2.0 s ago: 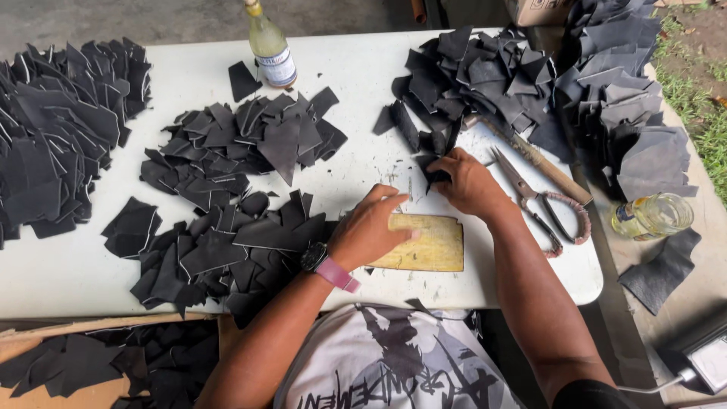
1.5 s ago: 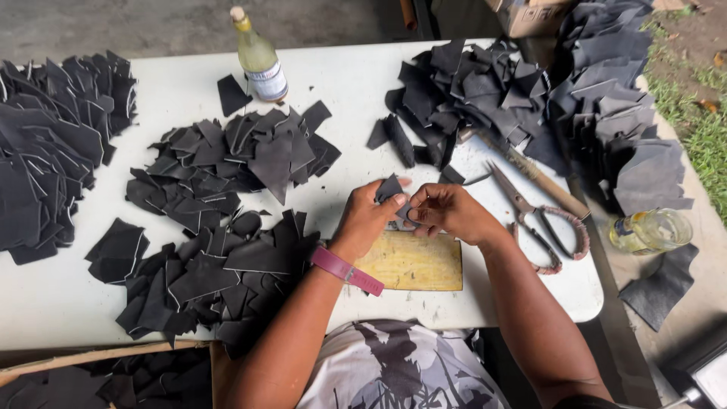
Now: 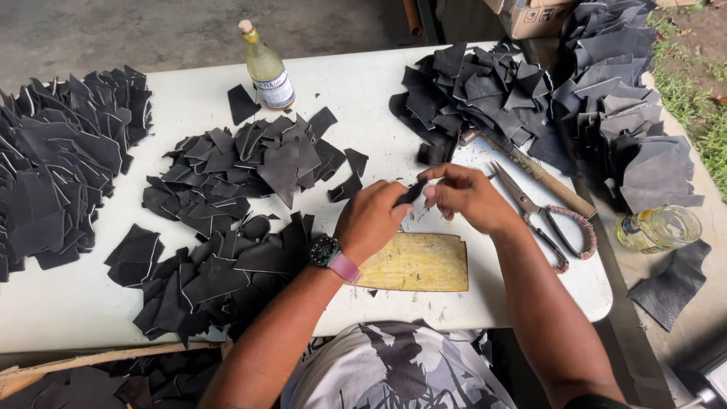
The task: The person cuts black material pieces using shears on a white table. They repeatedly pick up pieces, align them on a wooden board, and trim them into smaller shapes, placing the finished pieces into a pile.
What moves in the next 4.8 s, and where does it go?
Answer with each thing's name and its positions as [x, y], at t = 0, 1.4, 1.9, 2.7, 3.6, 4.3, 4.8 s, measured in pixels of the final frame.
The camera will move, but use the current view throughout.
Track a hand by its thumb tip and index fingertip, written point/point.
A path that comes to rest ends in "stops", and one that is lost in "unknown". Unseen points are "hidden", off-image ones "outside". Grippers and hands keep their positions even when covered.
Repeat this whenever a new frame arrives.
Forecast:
yellow wooden board: [413, 262] [396, 233] [402, 234] stops
small curved black piece: [345, 189] [345, 189] [345, 189] [395, 207] hidden [357, 181] [357, 181]
long black material piece: [411, 193] [411, 235] [301, 241] hidden hidden hidden hidden
left hand: [411, 210]/[404, 191] [409, 259]/[407, 220] [290, 256]/[295, 250] [387, 221]/[367, 231] [371, 181]/[376, 188] [413, 163]/[411, 157] [399, 149]/[402, 147]
right hand: [428, 208]/[421, 190] [416, 224]/[419, 202] [385, 193]/[382, 186] [410, 202]/[406, 203] [432, 171]/[428, 165] [426, 180]/[431, 147] [439, 168]/[441, 164]

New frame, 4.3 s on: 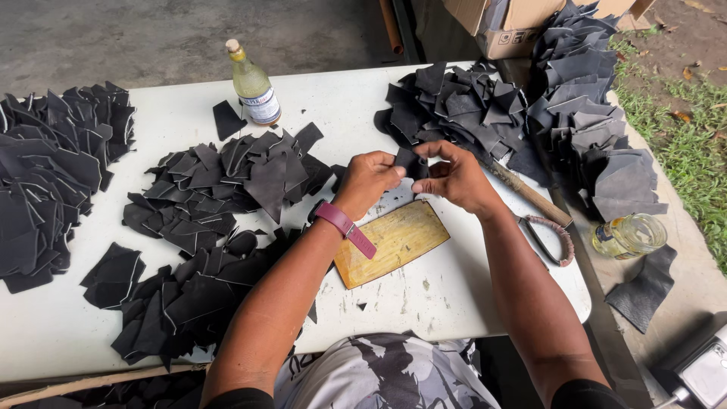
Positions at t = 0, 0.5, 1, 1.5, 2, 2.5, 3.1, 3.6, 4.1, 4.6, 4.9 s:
yellow wooden board: [392, 243] [392, 243] [392, 243] [392, 243] [392, 243] [406, 243] [416, 218] stops
corked glass bottle with label: [254, 91] [254, 91] [254, 91] [254, 91] [254, 91] [254, 91] [254, 91] [254, 91] [254, 91] [254, 91] [262, 76]
pile of black pieces with a large pointed piece: [227, 182] [227, 182] [227, 182] [227, 182] [227, 182] [227, 182] [227, 182] [240, 169] [244, 144] [257, 122] [257, 122]
black material strip: [411, 162] [411, 158] [399, 232] [413, 218] [403, 238] [298, 258] hidden hidden hidden hidden hidden
left hand: [401, 170]/[399, 164] [387, 155]/[390, 153] [389, 237]/[394, 233] [402, 237]/[393, 229] [398, 260]/[380, 235] [294, 259]/[294, 246] [174, 221]/[108, 169] [214, 213]/[161, 163] [235, 188]/[182, 140] [255, 101]/[203, 38] [274, 77]/[239, 26]
right hand: [414, 187]/[419, 154] [427, 175]/[429, 171] [419, 179]/[427, 164] [421, 197]/[417, 191] [399, 203]/[407, 184] [422, 242]/[431, 217] [346, 226]/[333, 189] [324, 211]/[301, 185] [338, 190]/[303, 167] [346, 192]/[321, 160] [355, 184]/[334, 145]

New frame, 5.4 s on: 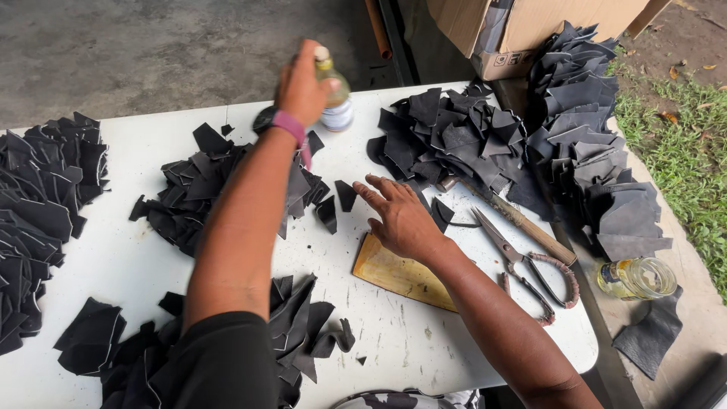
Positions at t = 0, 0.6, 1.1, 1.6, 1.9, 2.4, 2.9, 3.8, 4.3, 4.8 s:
yellow wooden board: [409, 275] [409, 275] [409, 275] [409, 275] [409, 275] [409, 275] [423, 275] [396, 255] [400, 266] [402, 264]
corked glass bottle with label: [333, 97] [360, 107] stops
pile of black pieces with a large pointed piece: [227, 187] [227, 187] [251, 171] stops
pile of black material pieces: [256, 347] [256, 347] [256, 347] [256, 347] [256, 347] [220, 311] [212, 323] stops
handful of black scraps: hidden hidden hidden hidden hidden hidden hidden [456, 140] [417, 246] [407, 237]
left hand: [333, 85]/[320, 52] [251, 183]/[210, 113] [224, 234]/[196, 171] [99, 268]/[70, 239] [155, 403]/[86, 307] [207, 356]/[184, 286] [142, 207]/[124, 203] [369, 284]/[372, 216] [374, 294]/[376, 267] [390, 292]/[381, 258]
right hand: [373, 223]/[356, 182] [370, 252]/[355, 216] [322, 220]/[308, 191] [333, 337]/[314, 268] outside/[285, 339] [257, 378]/[235, 307] [376, 313]/[362, 260] [454, 154]/[441, 126] [453, 238]/[447, 221] [428, 267]/[417, 228]

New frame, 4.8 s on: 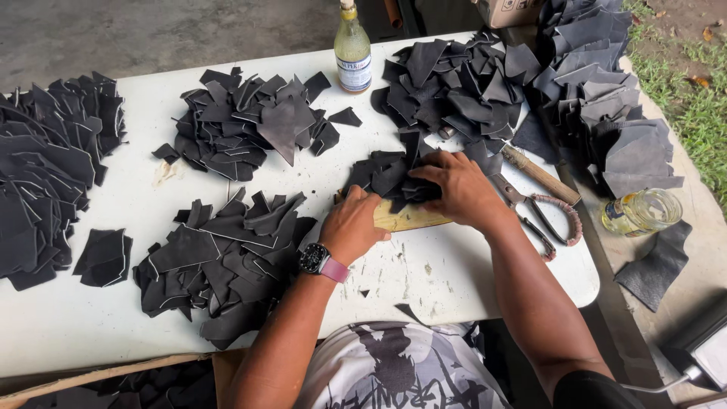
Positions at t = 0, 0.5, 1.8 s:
yellow wooden board: [398, 209] [412, 235] [408, 233]
handful of black scraps: [398, 174] [401, 149] [401, 149]
left hand: [386, 235]/[377, 205] [403, 265]/[389, 248] [379, 216]/[378, 195]
right hand: [423, 211]/[412, 174] [444, 161]/[453, 131] [411, 217]/[423, 187]

